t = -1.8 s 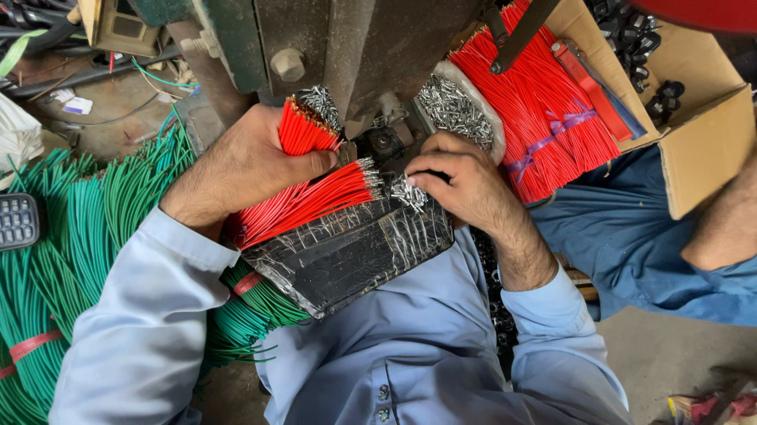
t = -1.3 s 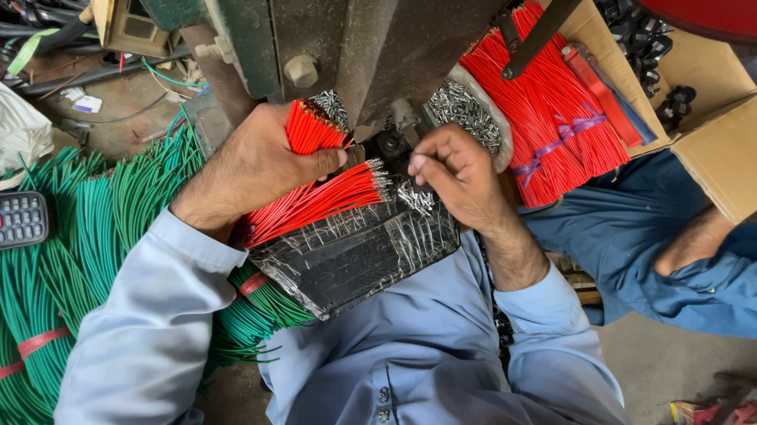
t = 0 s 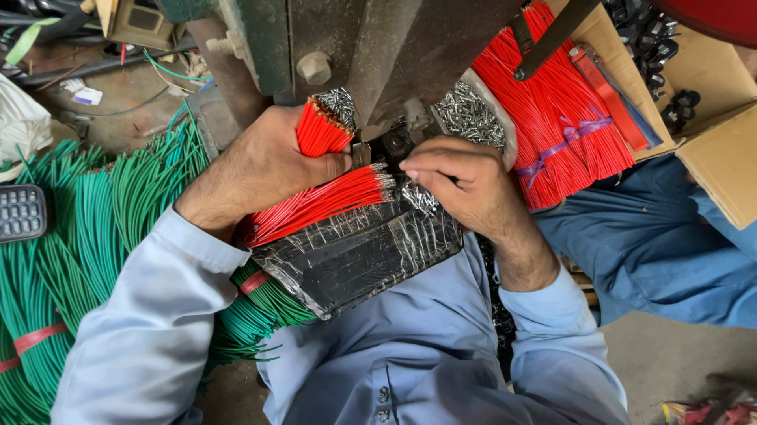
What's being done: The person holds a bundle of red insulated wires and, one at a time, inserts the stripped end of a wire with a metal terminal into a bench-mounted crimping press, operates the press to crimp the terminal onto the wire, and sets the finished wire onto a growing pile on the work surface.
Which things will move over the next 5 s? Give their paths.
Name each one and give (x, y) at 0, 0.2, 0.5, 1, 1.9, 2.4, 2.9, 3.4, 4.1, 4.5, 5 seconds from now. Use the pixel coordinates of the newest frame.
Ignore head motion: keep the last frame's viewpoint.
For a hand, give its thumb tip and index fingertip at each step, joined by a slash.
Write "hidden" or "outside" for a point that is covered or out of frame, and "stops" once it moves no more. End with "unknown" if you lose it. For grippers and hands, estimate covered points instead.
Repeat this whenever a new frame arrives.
right hand: (413, 173)/(408, 166) (413, 197)/(410, 185) (430, 169)/(432, 162) (415, 135)/(408, 127) (376, 143)/(381, 149) (376, 141)/(380, 142) (376, 143)/(379, 143) (378, 140)/(376, 136) (385, 141)/(380, 135) stops

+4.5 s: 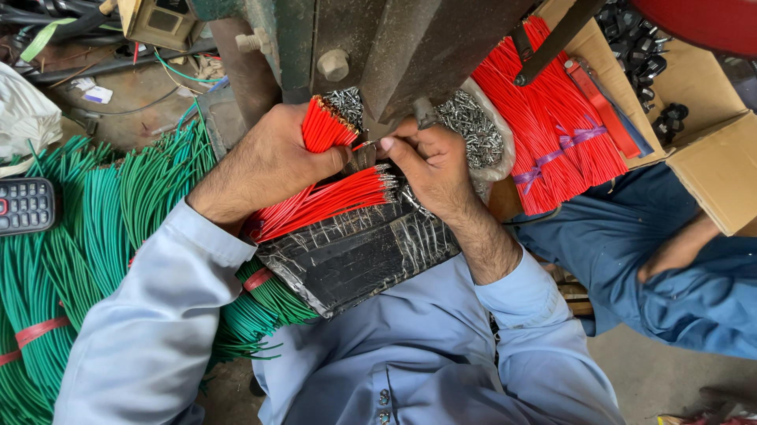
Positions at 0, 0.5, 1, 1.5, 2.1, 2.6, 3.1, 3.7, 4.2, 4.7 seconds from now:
small metal terminal: (373, 142) (377, 142) (375, 141) (376, 141) (377, 139) (372, 140) (370, 143) (368, 146) (368, 157) hidden
left hand: (346, 154)/(342, 148) (345, 155)/(340, 146) (347, 154)/(344, 140) (348, 156)/(347, 140) (348, 154)/(349, 139) (343, 154)/(342, 149) (350, 163)/(354, 148) (343, 157)/(344, 153) (346, 160)/(343, 154) (354, 167)/(356, 152)
right hand: (388, 143)/(382, 139) (390, 141)/(379, 138) (389, 143)/(381, 141) (390, 143)/(382, 140) (390, 141)/(382, 138) (386, 137)/(380, 130) (388, 139)/(385, 134) (379, 147)/(380, 149) (387, 159)/(381, 151) (421, 189)/(427, 182)

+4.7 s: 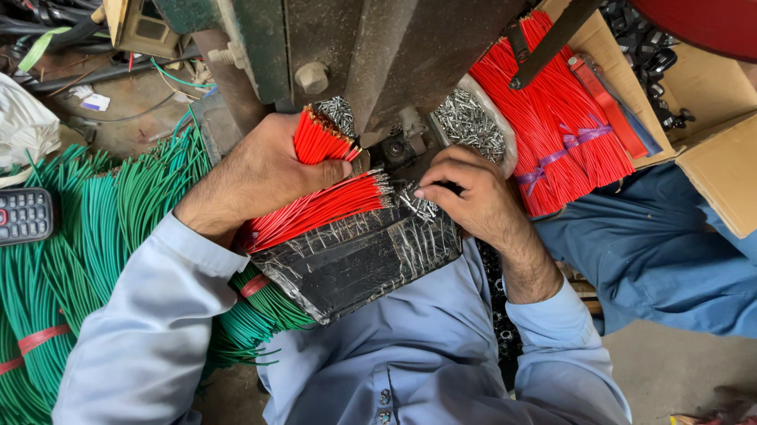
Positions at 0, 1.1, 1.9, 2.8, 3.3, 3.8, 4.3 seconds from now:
left hand: (350, 172)/(352, 156) (333, 164)/(337, 154) (333, 163)/(337, 155) (344, 166)/(344, 155) (346, 167)/(342, 158) (336, 161)/(342, 153) (339, 161)/(340, 154)
right hand: (420, 192)/(426, 185) (380, 143)/(383, 143) (374, 149)/(381, 153) (425, 178)/(415, 167) (422, 175)/(423, 169) (380, 148)/(381, 148) (375, 153)/(375, 149)

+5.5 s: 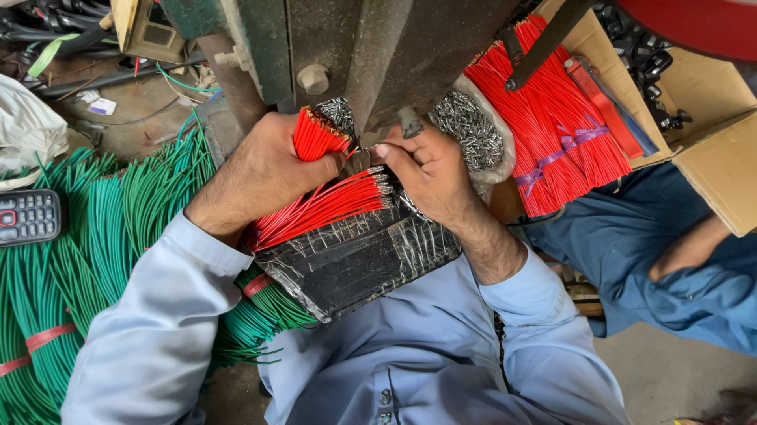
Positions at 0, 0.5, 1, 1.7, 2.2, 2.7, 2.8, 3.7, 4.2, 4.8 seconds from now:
right hand: (385, 152)/(384, 145) (376, 153)/(380, 152) (410, 184)/(405, 174) (409, 204)/(410, 195) (415, 158)/(411, 154) (389, 149)/(384, 143) (386, 147)/(381, 142) (382, 146)/(384, 147) (381, 148)/(381, 147) (377, 149)/(376, 148)

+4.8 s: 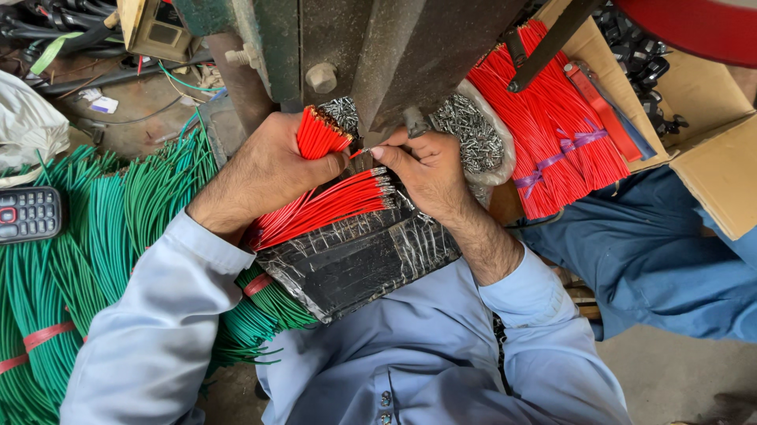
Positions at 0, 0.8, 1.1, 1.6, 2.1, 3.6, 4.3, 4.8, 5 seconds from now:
left hand: (339, 163)/(345, 156) (346, 163)/(345, 156) (355, 170)/(346, 159) (356, 167)/(351, 152) (343, 162)/(338, 163) (350, 165)/(347, 160) (343, 159)/(342, 156) stops
right hand: (378, 150)/(377, 149) (408, 193)/(403, 181) (406, 197)/(414, 192) (387, 153)/(385, 144) (379, 153)/(378, 150) (404, 148)/(395, 140) (378, 154)/(376, 148) stops

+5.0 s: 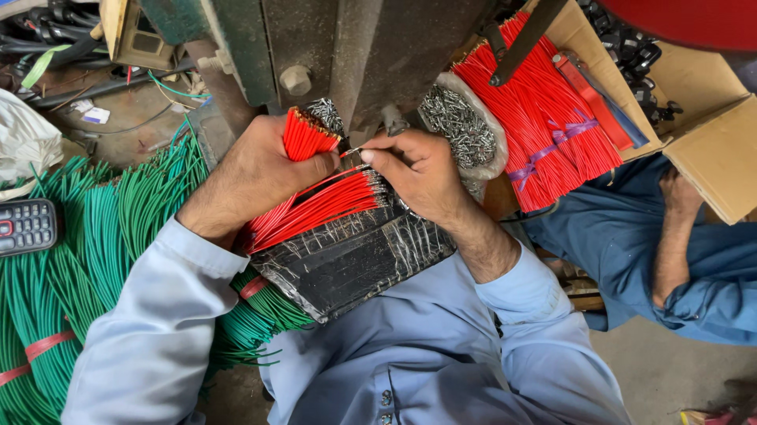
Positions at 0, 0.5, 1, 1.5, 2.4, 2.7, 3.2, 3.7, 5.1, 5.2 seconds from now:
left hand: (334, 159)/(333, 160) (341, 168)/(338, 160) (344, 170)/(339, 161) (333, 159)/(333, 154) (341, 167)/(338, 164) (341, 171)/(338, 163) (334, 158)/(333, 156) stops
right hand: (369, 157)/(367, 150) (408, 193)/(410, 184) (408, 156)/(411, 151) (373, 152)/(371, 147) (421, 183)/(416, 176) (415, 165)/(411, 163) (376, 151)/(374, 145) (375, 150)/(376, 153) (380, 150)/(384, 134) (381, 152)/(382, 137)

